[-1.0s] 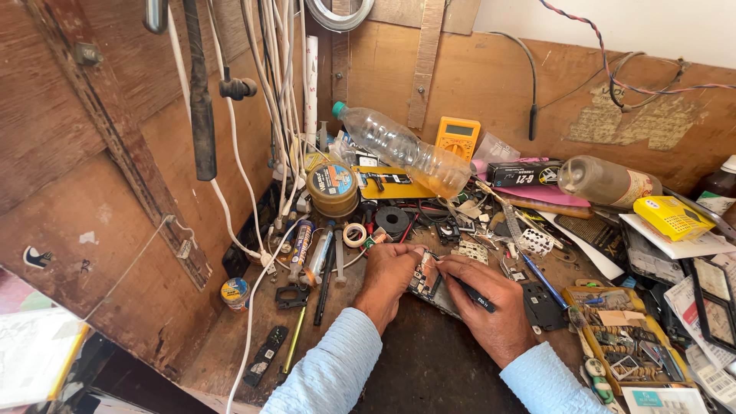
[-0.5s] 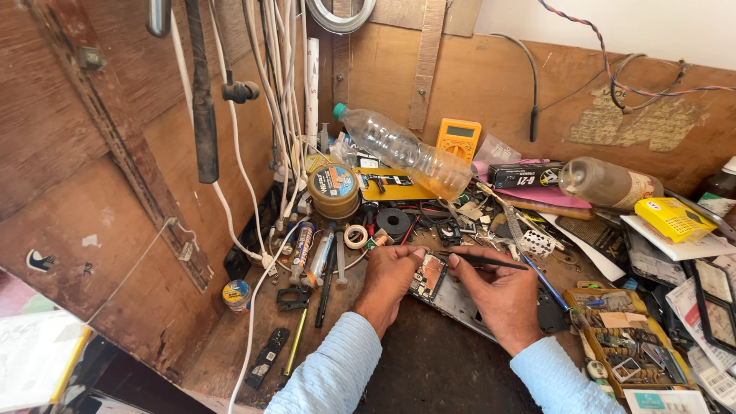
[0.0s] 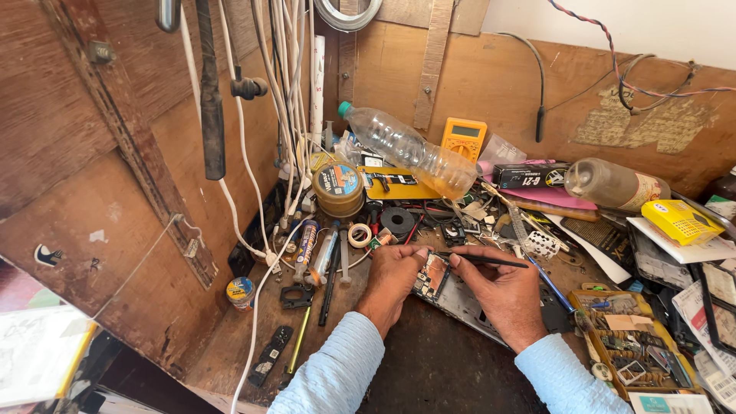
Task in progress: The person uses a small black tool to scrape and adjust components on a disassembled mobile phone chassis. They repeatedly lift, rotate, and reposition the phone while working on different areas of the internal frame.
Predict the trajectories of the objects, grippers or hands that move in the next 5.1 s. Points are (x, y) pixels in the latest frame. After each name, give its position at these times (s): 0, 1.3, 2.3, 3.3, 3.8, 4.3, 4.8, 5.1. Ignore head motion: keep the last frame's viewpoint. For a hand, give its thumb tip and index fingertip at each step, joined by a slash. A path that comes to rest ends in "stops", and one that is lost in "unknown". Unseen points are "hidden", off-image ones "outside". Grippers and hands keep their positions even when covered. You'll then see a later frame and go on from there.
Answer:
small black tweezers: (486, 260) (486, 264) (483, 266) (479, 293) (479, 295) (478, 295) (523, 253) (476, 226)
right hand: (455, 261)/(455, 251) (456, 266)/(454, 253) (455, 265)/(452, 252) (452, 281)/(448, 262) (452, 284)/(447, 263) (452, 285)/(447, 265) (488, 247)/(477, 248) (462, 232)/(457, 236)

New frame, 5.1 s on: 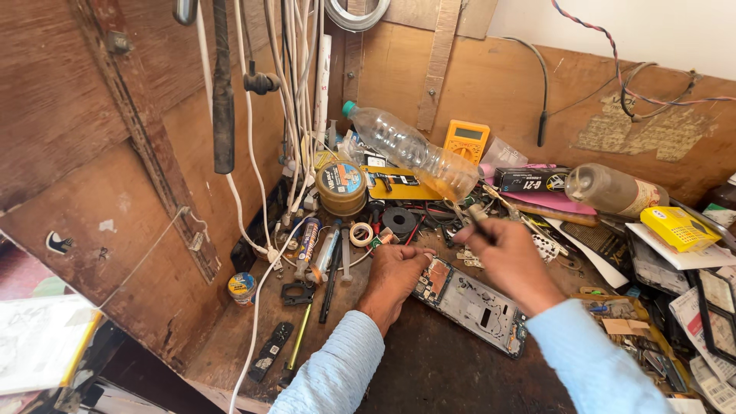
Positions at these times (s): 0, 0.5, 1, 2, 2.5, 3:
small black tweezers: (478, 228) (456, 242) stops
right hand: (464, 233)/(459, 237) (444, 256)/(448, 260) stops

